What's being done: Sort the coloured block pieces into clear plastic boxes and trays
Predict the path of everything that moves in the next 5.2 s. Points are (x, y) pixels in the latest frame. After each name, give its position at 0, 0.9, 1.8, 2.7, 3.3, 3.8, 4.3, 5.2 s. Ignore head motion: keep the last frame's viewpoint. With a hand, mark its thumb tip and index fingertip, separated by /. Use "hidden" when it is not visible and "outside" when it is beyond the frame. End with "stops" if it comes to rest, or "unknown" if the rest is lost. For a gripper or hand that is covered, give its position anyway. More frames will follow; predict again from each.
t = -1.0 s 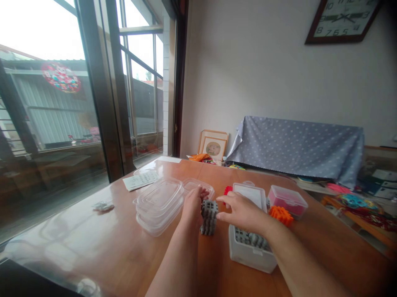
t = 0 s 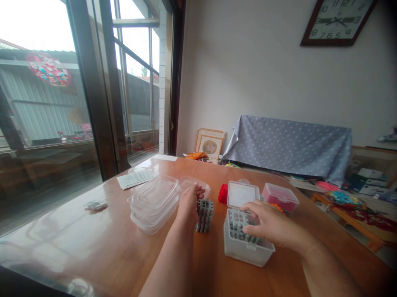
grey lattice block piece: (205, 205) (205, 205) (221, 205) (244, 226) stops
right hand: (246, 229)/(241, 214) (228, 214)/(224, 206) (223, 215)/(223, 202) (243, 227)/(239, 215) (246, 218)/(238, 215) (266, 215)/(259, 214) (268, 210)/(261, 211) (278, 206)/(272, 199)

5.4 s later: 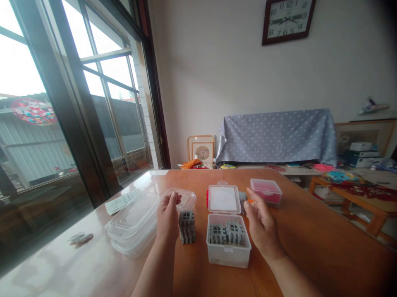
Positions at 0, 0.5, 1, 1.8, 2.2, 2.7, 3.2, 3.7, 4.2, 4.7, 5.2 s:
grey lattice block piece: (186, 217) (186, 217) (185, 216) (184, 213) (212, 223) (215, 230) (219, 238) (219, 239) (219, 239) hidden hidden
left hand: (177, 194)/(179, 197) (180, 195)/(181, 199) (183, 228)/(188, 207) (184, 224)/(188, 207) (211, 235)/(213, 218) (218, 242)/(218, 229) (233, 241)/(225, 247) (235, 246)/(226, 249) (204, 220)/(207, 219) (184, 227)/(187, 212) (195, 220)/(194, 212)
right hand: (247, 206)/(244, 195) (237, 217)/(240, 228) (244, 206)/(241, 214) (244, 207)/(242, 216) stops

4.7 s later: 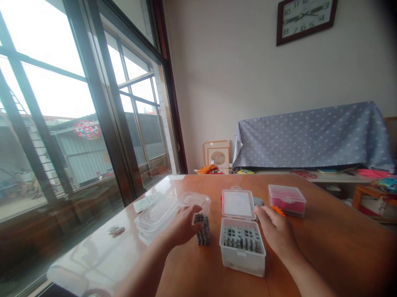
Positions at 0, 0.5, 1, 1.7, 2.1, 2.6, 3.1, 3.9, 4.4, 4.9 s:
grey lattice block piece: (200, 219) (205, 215) (229, 230) (230, 235) (230, 236) hidden hidden hidden hidden hidden
grey lattice block piece: hidden hidden hidden hidden (204, 221) (201, 221) (225, 218) (241, 233) (235, 235) hidden
left hand: (199, 226)/(202, 213) (208, 220)/(208, 212) (232, 240)/(233, 226) (238, 237)/(240, 242) (210, 219)/(214, 213) (200, 227)/(202, 214) (228, 227)/(227, 216) (247, 236)/(252, 235) (231, 223)/(237, 219) (202, 228)/(203, 213)

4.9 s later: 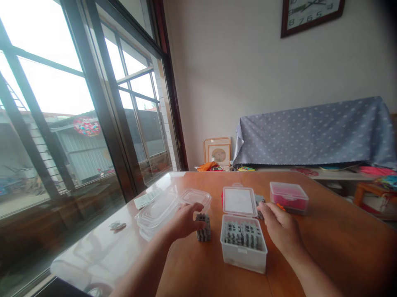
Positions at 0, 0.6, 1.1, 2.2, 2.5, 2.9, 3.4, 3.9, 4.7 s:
stack of grey lattice blocks: (204, 230) (204, 230) (204, 230) (204, 230) (204, 230) (204, 230) (204, 230) (192, 232) (189, 241)
grey lattice block piece: (202, 219) (202, 214) (230, 224) (235, 232) (234, 232) (234, 232) hidden hidden hidden
left hand: (202, 225)/(204, 210) (205, 221)/(205, 209) (235, 235)/(234, 220) (234, 232)/(240, 233) (231, 226)/(235, 226) (201, 211)/(202, 210) (199, 219)/(198, 212) (204, 244)/(200, 213) (200, 255)/(199, 220)
right hand: (262, 206)/(259, 214) (261, 205)/(259, 215) (261, 204)/(259, 214) (262, 204)/(259, 213) (263, 204)/(260, 213) (261, 205)/(259, 214) (269, 205)/(263, 211) (283, 251)/(278, 250) (275, 254)/(274, 265)

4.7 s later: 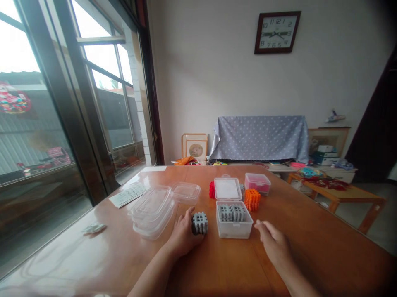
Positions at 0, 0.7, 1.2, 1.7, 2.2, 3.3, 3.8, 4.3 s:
stack of grey lattice blocks: (199, 224) (212, 247) (216, 248) (220, 243) (219, 246) (213, 251) (213, 252) (211, 255)
left hand: (199, 237)/(194, 209) (209, 261)/(202, 224) (209, 262)/(202, 225) (210, 264)/(203, 224) (211, 266)/(203, 226) (210, 262)/(204, 227) (211, 264)/(208, 238) (221, 259)/(210, 237)
right hand: (259, 222)/(256, 231) (258, 226)/(257, 236) (260, 228)/(255, 221) (262, 233)/(257, 218) (262, 234)/(259, 217) (250, 229)/(245, 219) (250, 225)/(247, 221) (218, 239)/(213, 228)

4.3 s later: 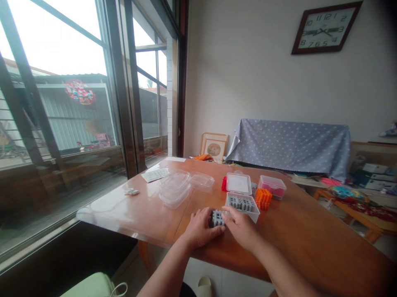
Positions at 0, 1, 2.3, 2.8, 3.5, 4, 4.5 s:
grey lattice block piece: (218, 216) (222, 219) (234, 203) (235, 202) hidden hidden hidden
grey lattice block piece: hidden hidden (220, 216) (218, 217) (221, 219) (234, 202) (235, 202)
right hand: (224, 215)/(221, 209) (228, 213)/(229, 214) (237, 199)/(236, 208) (222, 216)/(220, 210) (221, 220)/(227, 220) (240, 201)/(239, 200) (241, 201)/(238, 201)

